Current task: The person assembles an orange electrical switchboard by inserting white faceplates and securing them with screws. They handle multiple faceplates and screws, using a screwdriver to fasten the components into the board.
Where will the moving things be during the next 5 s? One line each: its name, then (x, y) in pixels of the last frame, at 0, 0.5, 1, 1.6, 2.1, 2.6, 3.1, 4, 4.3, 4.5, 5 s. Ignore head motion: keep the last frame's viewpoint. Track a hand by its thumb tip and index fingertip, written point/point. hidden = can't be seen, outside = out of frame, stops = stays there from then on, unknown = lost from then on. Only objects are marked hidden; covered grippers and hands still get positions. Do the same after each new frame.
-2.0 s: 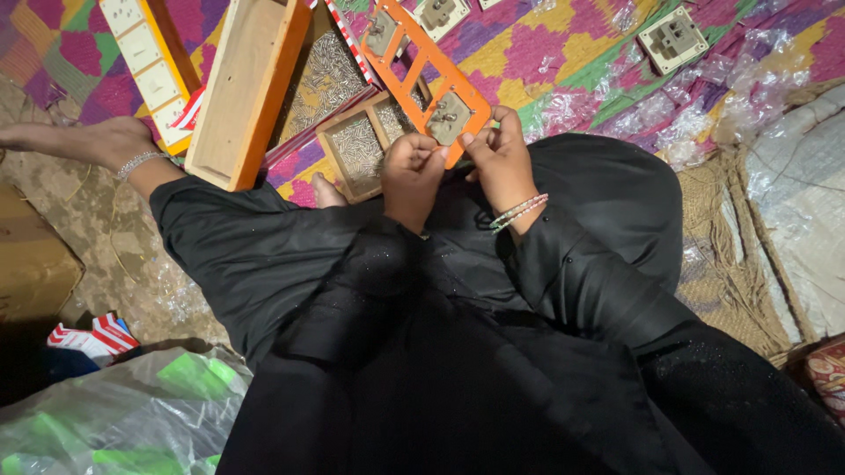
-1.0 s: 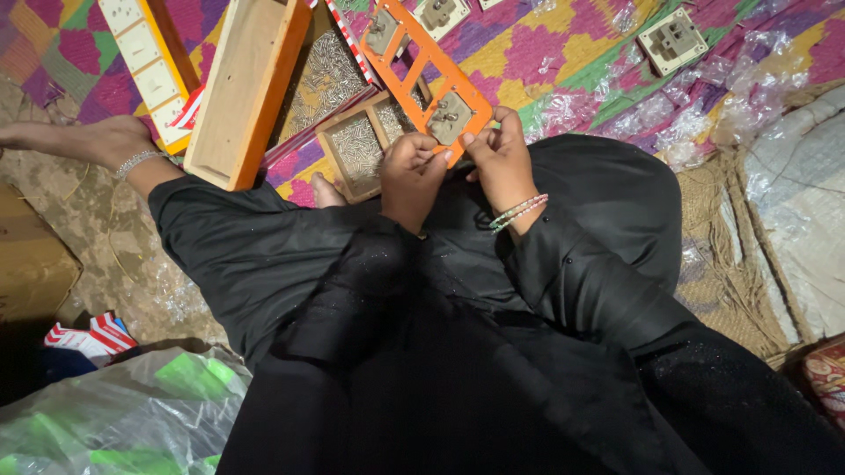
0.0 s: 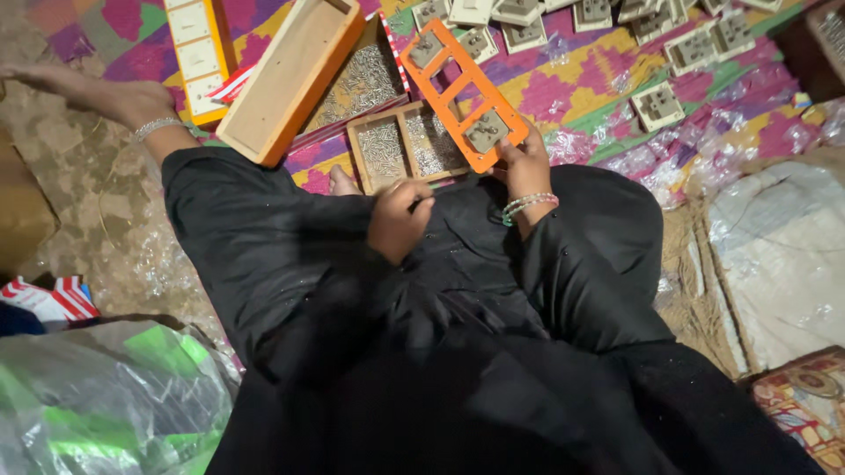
orange switchboard panel with sockets: (461, 92) (438, 124) (388, 239) (420, 271) (408, 180) (328, 135) (378, 156) (397, 182) (406, 183) (410, 179) (415, 193)
white switch faceplate: (471, 9) (471, 9) (471, 9) (471, 9) (471, 9) (471, 9) (471, 9) (471, 9) outside (463, 6) (408, 89)
left hand: (430, 200)/(427, 195) (343, 203)/(348, 201) (326, 247)/(320, 180) (383, 316)/(382, 228) (373, 256)/(334, 199) (346, 216)/(289, 189) (364, 213)/(315, 172) (368, 227)/(351, 180) (376, 230)/(359, 182) (379, 225)/(357, 176) (386, 241)/(361, 193)
right hand: (504, 140)/(511, 118) (527, 166)/(524, 139) (478, 245)/(446, 244) (476, 281)/(443, 285) (493, 214)/(442, 206) (322, 472)/(302, 467) (292, 261)/(268, 267) (519, 13)/(533, 18) outside (497, 5)/(495, 9) (449, 87)/(449, 86)

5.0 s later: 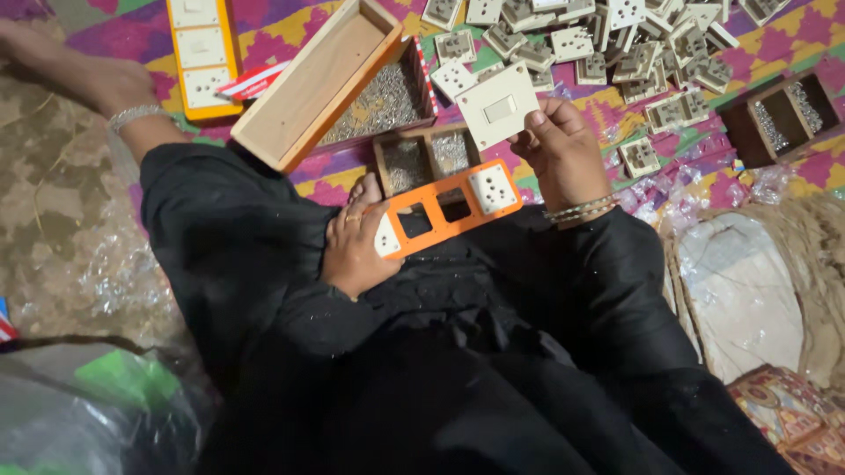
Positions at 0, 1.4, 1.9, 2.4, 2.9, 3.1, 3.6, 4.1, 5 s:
orange switchboard panel with sockets: (440, 210) (431, 239) (431, 244) (434, 242) (435, 241) (434, 241) (433, 240) (440, 236) (439, 223)
white switch faceplate: (499, 108) (452, 246) (428, 255) (414, 248) (415, 249) (413, 246) (409, 246) (413, 246) (411, 237)
white socket faceplate: (535, 55) (535, 55) (535, 55) (535, 55) (535, 55) (535, 55) (535, 55) (535, 55) (510, 70)
left hand: (398, 256)/(385, 204) (390, 275)/(379, 223) (394, 278)/(382, 226) (390, 274)/(379, 227) (390, 274)/(378, 227) (387, 275)/(376, 226) (394, 270)/(375, 224) (394, 274)/(379, 218) (398, 260)/(383, 204)
right hand: (534, 114)/(530, 114) (459, 240)/(450, 220) (430, 252)/(410, 201) (430, 276)/(414, 209) (432, 271)/(416, 215) (429, 273)/(416, 215) (420, 273)/(414, 211) (495, 176)/(506, 140) (517, 101)/(521, 63)

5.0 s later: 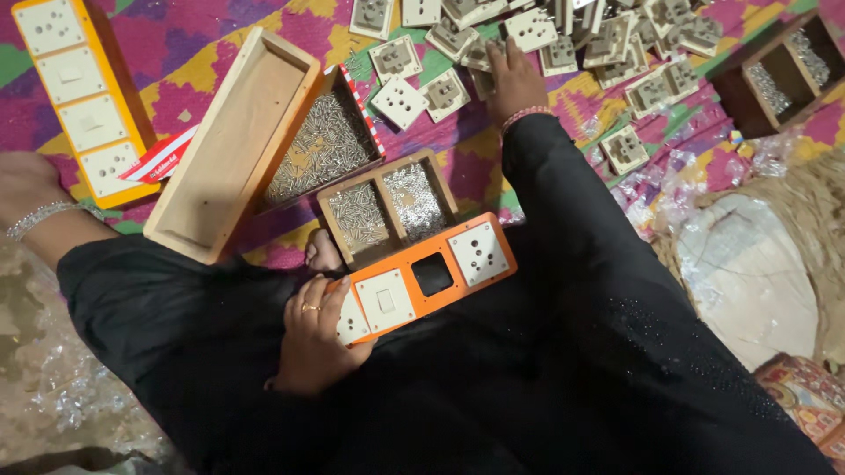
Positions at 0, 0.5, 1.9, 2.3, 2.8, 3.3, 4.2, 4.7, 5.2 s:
white socket faceplate: (481, 54) (499, 64) (520, 114) (545, 135) stops
white socket faceplate: (483, 82) (483, 82) (483, 82) (498, 100) (492, 106) (512, 103) (494, 117) (506, 112) (506, 112)
left hand: (373, 331)/(343, 278) (371, 332)/(341, 279) (369, 346)/(343, 286) stops
right hand: (495, 88)/(492, 42) (515, 88)/(518, 69) (507, 125)/(519, 94) (478, 131)/(476, 98) (480, 137)/(480, 93) (529, 104)/(520, 74) (498, 124)/(509, 101) (547, 106)/(567, 85) (528, 125)/(544, 104)

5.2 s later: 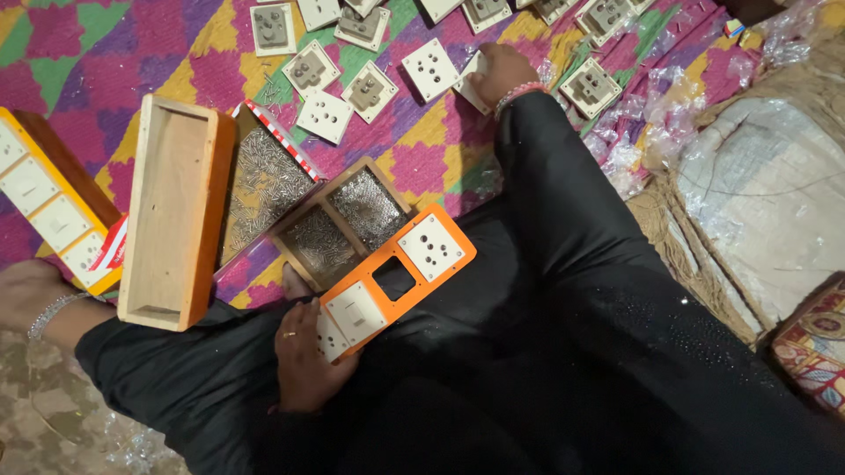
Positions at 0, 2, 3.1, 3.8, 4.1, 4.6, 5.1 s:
orange switchboard panel with sockets: (380, 288) (376, 298) (364, 337) (366, 358) (367, 370) (375, 364) (383, 344)
white switch faceplate: (355, 313) (354, 318) (345, 354) (352, 371) (354, 380) (358, 377) (367, 360)
white switch faceplate: hidden hidden (448, 258) (422, 284) (424, 290) (419, 278) (406, 318)
left hand: (355, 346)/(313, 300) (351, 357)/(311, 307) (348, 374)/(297, 359) (359, 388)/(310, 377) (355, 394)/(309, 378) (361, 389)/(308, 378) (364, 390)/(316, 372)
right hand: (472, 76)/(484, 46) outside (483, 252)/(487, 224) (453, 279)/(446, 266) (443, 286)/(441, 278) (436, 281)/(436, 272) (434, 334)/(427, 291)

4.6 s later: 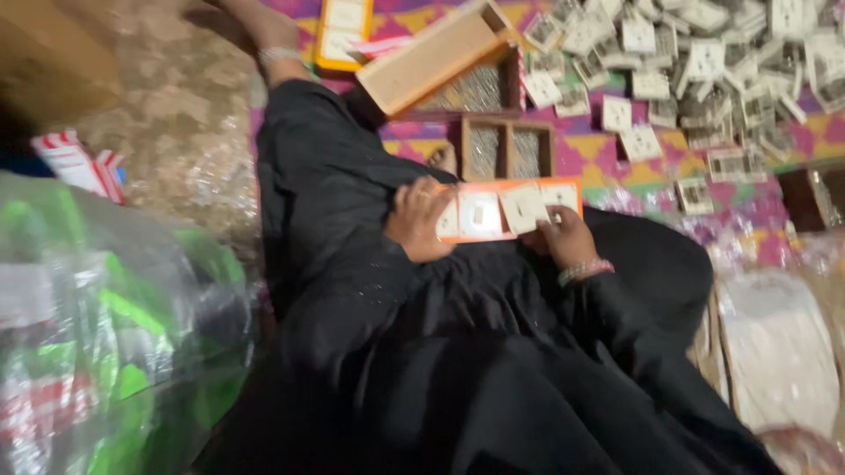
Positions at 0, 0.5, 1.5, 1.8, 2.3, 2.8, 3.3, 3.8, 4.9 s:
orange switchboard panel with sockets: (502, 211) (504, 210) (500, 198) (501, 195) (501, 191) (499, 192) (502, 192) (497, 195) (502, 175)
white switch faceplate: (478, 214) (482, 214) (478, 202) (480, 194) (481, 190) (478, 190) (481, 191) (475, 194) (480, 167)
white switch faceplate: (524, 208) (522, 211) (520, 201) (521, 197) (521, 191) (519, 193) (522, 193) (517, 196) (522, 183)
yellow assembled switchboard: (345, 24) (345, 24) (345, 24) outside outside outside outside outside hidden
left hand: (458, 232)/(457, 182) (460, 234)/(462, 184) (340, 62)/(316, 58) (351, 57)/(310, 21) outside (339, 66)/(295, 14) (327, 11)/outside outside (403, 169)/(391, 131)
right hand: (538, 216)/(536, 214) (534, 234)/(554, 201) (532, 219)/(521, 169) (531, 217)/(520, 163) (534, 211)/(521, 159) (529, 214)/(520, 162) (532, 212)/(521, 164) (532, 212)/(520, 165) (530, 205)/(535, 160)

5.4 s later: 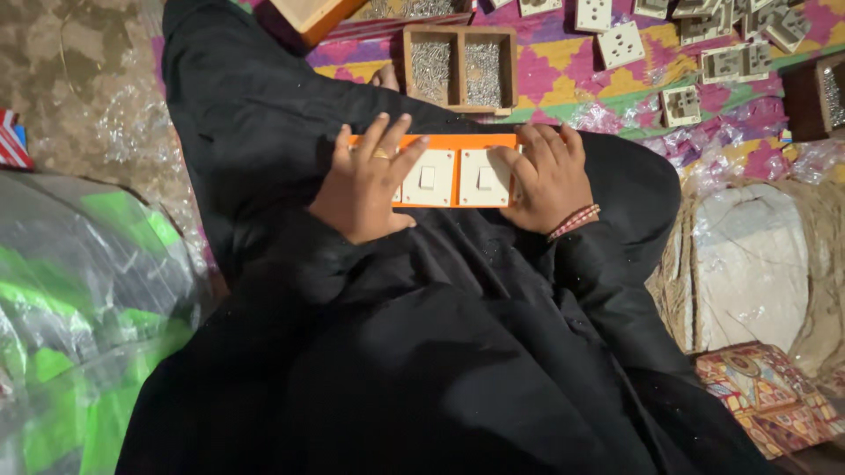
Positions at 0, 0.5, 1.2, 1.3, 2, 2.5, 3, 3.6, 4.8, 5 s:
orange switchboard panel with sockets: (457, 170) (448, 182) (451, 188) (452, 189) (460, 190) (464, 171) (533, 92) (569, 58) (570, 51) (571, 50)
white switch faceplate: (428, 177) (419, 191) (420, 199) (420, 199) (431, 198) (435, 178) (503, 85) (546, 41) (546, 34) (547, 32)
white switch faceplate: (485, 178) (478, 190) (479, 197) (480, 198) (486, 200) (484, 186) (539, 105) (568, 75) (566, 68) (566, 66)
left hand: (408, 223)/(420, 138) (411, 206)/(414, 150) (410, 216)/(418, 160) (410, 218)/(418, 161) (416, 219)/(428, 162) (419, 194)/(431, 141) (426, 122)/(413, 79) (446, 77)/(448, 71) (429, 3)/outside outside
right hand: (499, 195)/(500, 146) (500, 226)/(503, 150) (496, 226)/(511, 160) (498, 226)/(512, 163) (474, 246)/(482, 155) (465, 211)/(455, 140) (518, 127)/(531, 59) (546, 91)/(575, 33) (545, 80)/(575, 24) (547, 78)/(573, 23)

